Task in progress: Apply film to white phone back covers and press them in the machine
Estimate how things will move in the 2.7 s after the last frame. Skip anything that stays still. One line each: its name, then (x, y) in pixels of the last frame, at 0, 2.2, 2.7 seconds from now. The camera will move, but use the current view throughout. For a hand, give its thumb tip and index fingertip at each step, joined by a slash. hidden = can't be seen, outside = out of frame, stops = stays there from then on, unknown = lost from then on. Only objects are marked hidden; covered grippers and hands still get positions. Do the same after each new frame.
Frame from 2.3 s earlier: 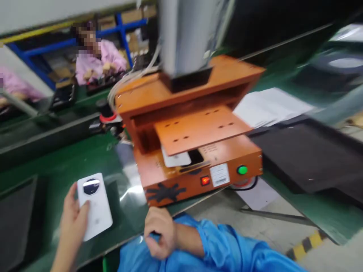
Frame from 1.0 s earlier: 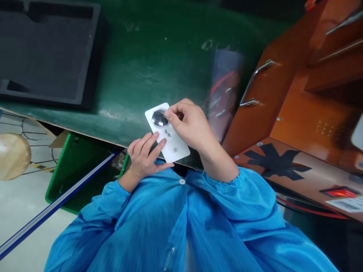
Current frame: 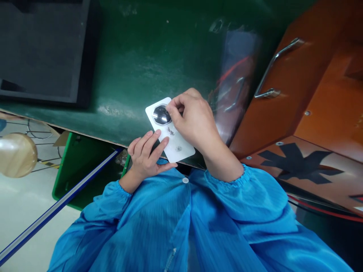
white phone back cover: (170, 131) outside hidden
right hand: (169, 105)/(169, 110) outside unknown

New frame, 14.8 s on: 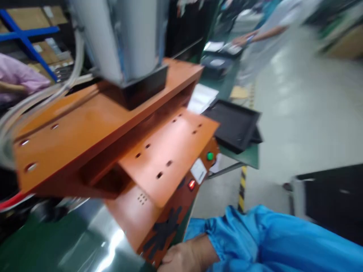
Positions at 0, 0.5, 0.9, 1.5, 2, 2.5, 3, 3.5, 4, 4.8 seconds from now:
clear film backing sheet: (118, 267) (118, 267) (118, 267) (118, 267) (127, 265) outside outside (138, 271) hidden hidden

